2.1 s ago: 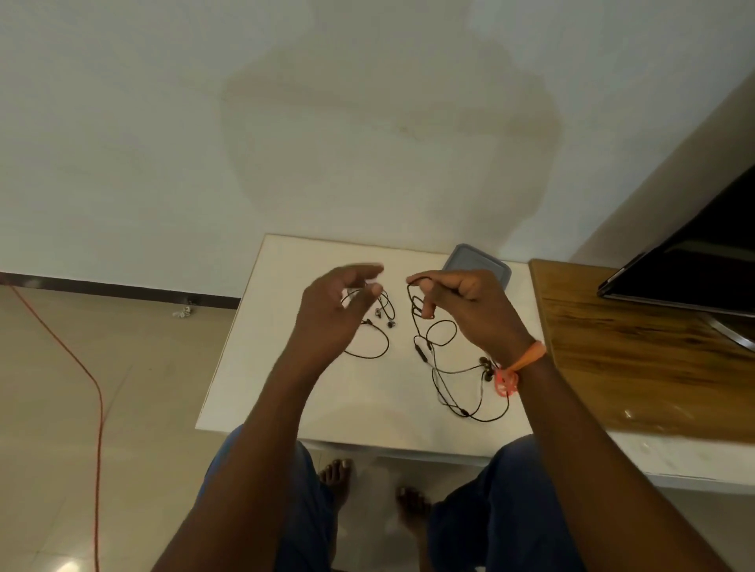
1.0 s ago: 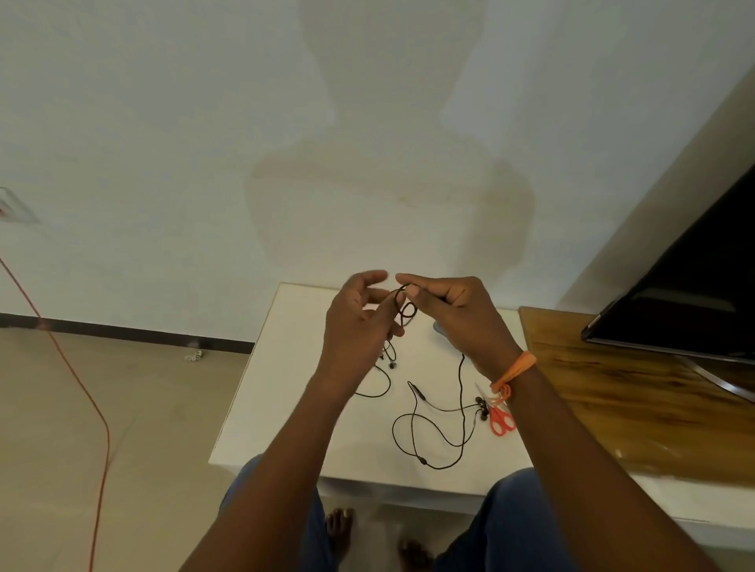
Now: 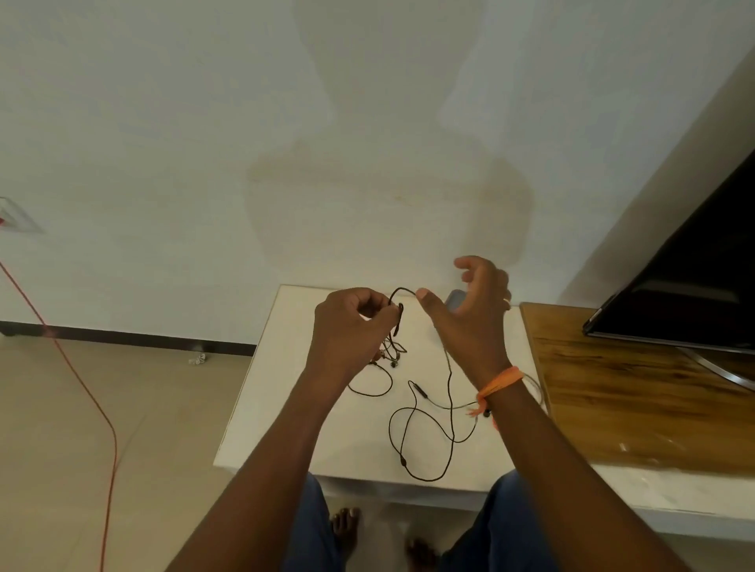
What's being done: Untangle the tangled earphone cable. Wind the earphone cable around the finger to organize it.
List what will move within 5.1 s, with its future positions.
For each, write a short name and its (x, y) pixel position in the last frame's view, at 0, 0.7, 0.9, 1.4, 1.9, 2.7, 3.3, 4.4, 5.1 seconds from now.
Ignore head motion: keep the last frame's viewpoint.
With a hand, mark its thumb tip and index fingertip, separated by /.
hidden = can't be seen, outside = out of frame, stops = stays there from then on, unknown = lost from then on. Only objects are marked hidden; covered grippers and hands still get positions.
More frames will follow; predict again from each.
black wired earphones with inline mic: (434, 372) (401, 350) (411, 353) (413, 352) (424, 350) (424, 364) (434, 365) (417, 386) (418, 383)
left hand: (391, 306)/(393, 316) (388, 289)/(389, 300) (371, 287)/(378, 293) (401, 277)/(404, 285) (405, 282)/(408, 287) (401, 307)/(406, 317) (396, 312)/(396, 324) (409, 346)/(432, 367) (433, 348)/(462, 336)
right hand: (421, 289)/(452, 265) (414, 308)/(404, 313) (441, 310)/(425, 313) (410, 349)/(388, 347) (432, 276)/(431, 288) (452, 319)/(449, 290) (444, 296)/(435, 308) (414, 335)/(408, 342) unknown

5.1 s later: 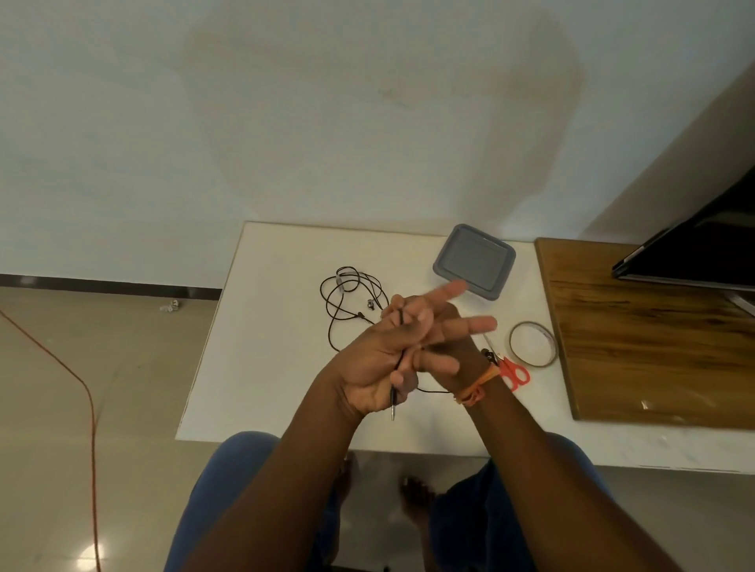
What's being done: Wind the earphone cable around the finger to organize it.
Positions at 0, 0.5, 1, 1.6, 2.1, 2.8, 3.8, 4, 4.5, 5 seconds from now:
black wired earphones with inline mic: (413, 360) (397, 351) (408, 356) (412, 365) (406, 370) (430, 366) (413, 359) (409, 354) (398, 341) (399, 340)
left hand: (435, 314)/(475, 295) (383, 290)/(378, 244) (407, 291)/(419, 291) (428, 314)/(459, 367) (397, 285)/(399, 253) (419, 305)/(410, 347) (405, 293)/(396, 323) (383, 270)/(398, 291) (371, 261)/(415, 252) (370, 253)/(408, 248)

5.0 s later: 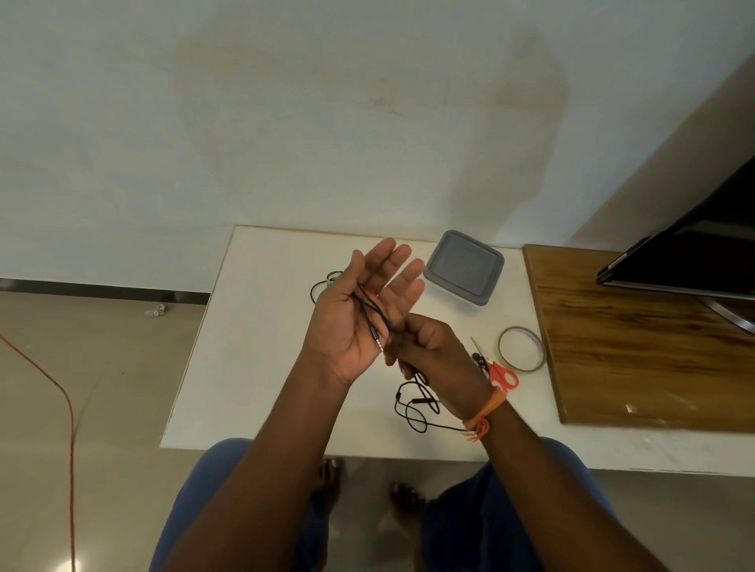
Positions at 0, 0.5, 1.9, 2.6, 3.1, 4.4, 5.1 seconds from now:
black wired earphones with inline mic: (392, 344) (395, 344) (394, 359) (408, 328) (420, 342) (409, 329) (408, 338)
left hand: (363, 257)/(401, 253) (374, 280)/(357, 317) (394, 318)/(388, 350) (393, 294)/(383, 321) (414, 336)/(403, 360) (376, 302)/(377, 326) (396, 293)/(387, 323)
right hand: (387, 337)/(380, 341) (410, 315)/(397, 323) (439, 306)/(454, 337) (435, 304)/(423, 316) (415, 353)/(429, 284) (435, 307)/(429, 328) (434, 310)/(425, 288)

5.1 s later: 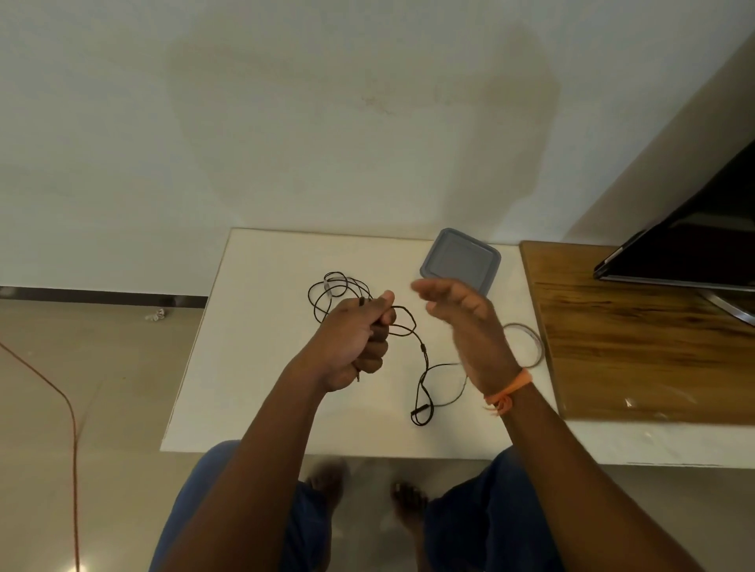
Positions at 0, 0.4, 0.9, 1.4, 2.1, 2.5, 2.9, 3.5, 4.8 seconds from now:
black wired earphones with inline mic: (403, 336) (410, 349) (411, 360) (358, 324) (395, 330) (388, 322) (405, 330) (414, 361) (358, 316)
left hand: (391, 292)/(382, 322) (406, 295)/(389, 346) (424, 311)/(405, 356) (313, 251)/(349, 245) (395, 293)/(378, 338) (377, 282)/(368, 324) (416, 317)/(387, 353) (437, 380)/(424, 429) (341, 252)/(369, 251)
right hand: (429, 308)/(421, 287) (419, 305)/(399, 292) (404, 314)/(385, 315) (380, 340)/(366, 346) (407, 338)/(408, 334) (388, 336)/(398, 337) (434, 300)/(430, 302) (446, 290)/(434, 293) (394, 343)/(394, 348)

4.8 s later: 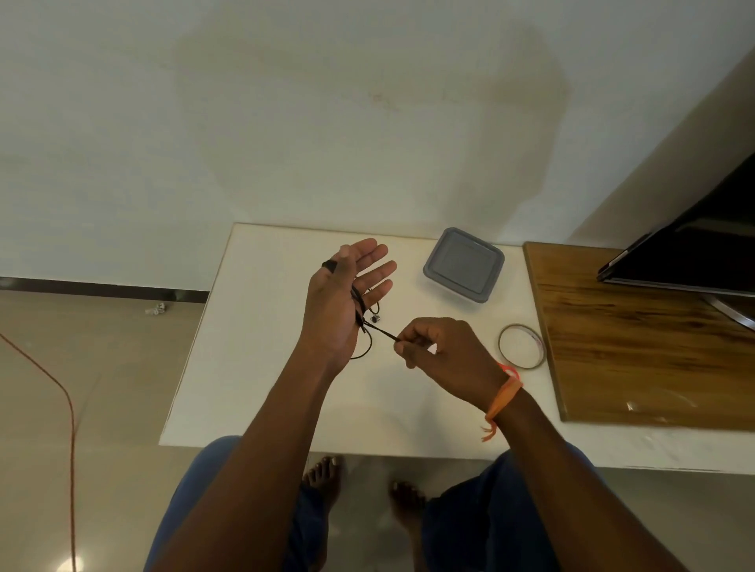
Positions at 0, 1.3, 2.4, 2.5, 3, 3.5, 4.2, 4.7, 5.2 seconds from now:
black wired earphones with inline mic: (360, 313) (376, 266) (363, 256) (361, 257) (368, 260) (389, 309) (408, 341) (391, 306) (382, 306)
left hand: (344, 248)/(372, 247) (368, 256)/(383, 259) (346, 248)/(364, 251) (344, 245)/(362, 250) (356, 250)/(375, 261) (417, 282)/(424, 304) (421, 280)/(452, 356) (380, 236)/(401, 264) (404, 278)/(411, 301)
right hand: (396, 341)/(396, 346) (457, 307)/(446, 301) (430, 312)/(431, 314) (429, 320)/(431, 319) (447, 301)/(437, 335) (421, 284)/(409, 257) (412, 283)/(394, 275) (403, 303)/(394, 318) (391, 342)/(389, 348)

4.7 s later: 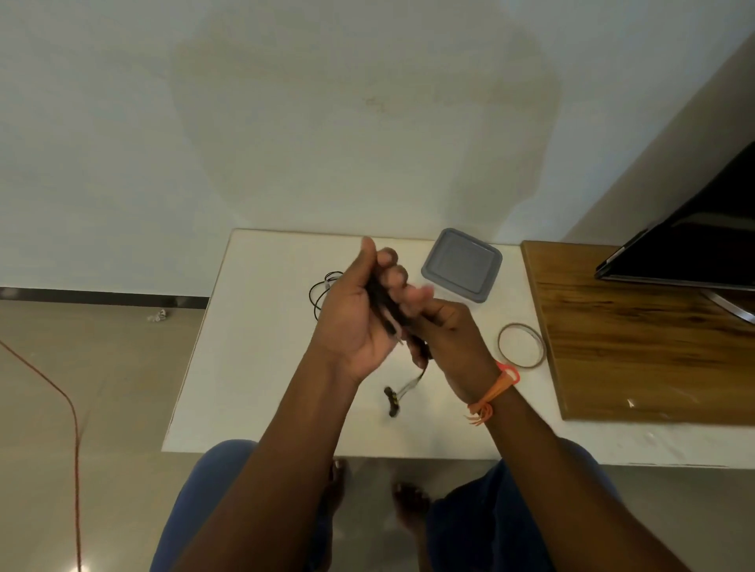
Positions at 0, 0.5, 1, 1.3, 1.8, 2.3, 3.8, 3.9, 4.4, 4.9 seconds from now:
black wired earphones with inline mic: (387, 309) (379, 309) (401, 339) (390, 330) (374, 327) (394, 304) (383, 290) (386, 288) (412, 274) (406, 282)
left hand: (374, 239)/(396, 267) (400, 280)/(408, 303) (427, 301)/(399, 358) (392, 275)/(380, 330) (376, 255)/(380, 313) (391, 253)/(393, 296) (350, 244)/(395, 273) (366, 242)/(399, 273) (402, 265)/(423, 279) (380, 248)/(418, 263)
right hand: (400, 305)/(391, 321) (389, 345)/(387, 350) (408, 323)/(406, 318) (410, 309)/(390, 297) (394, 307)/(375, 297) (406, 284)/(393, 269) (384, 292)/(384, 279) (389, 286)/(390, 275) (416, 270)/(411, 265) (409, 282)/(407, 270)

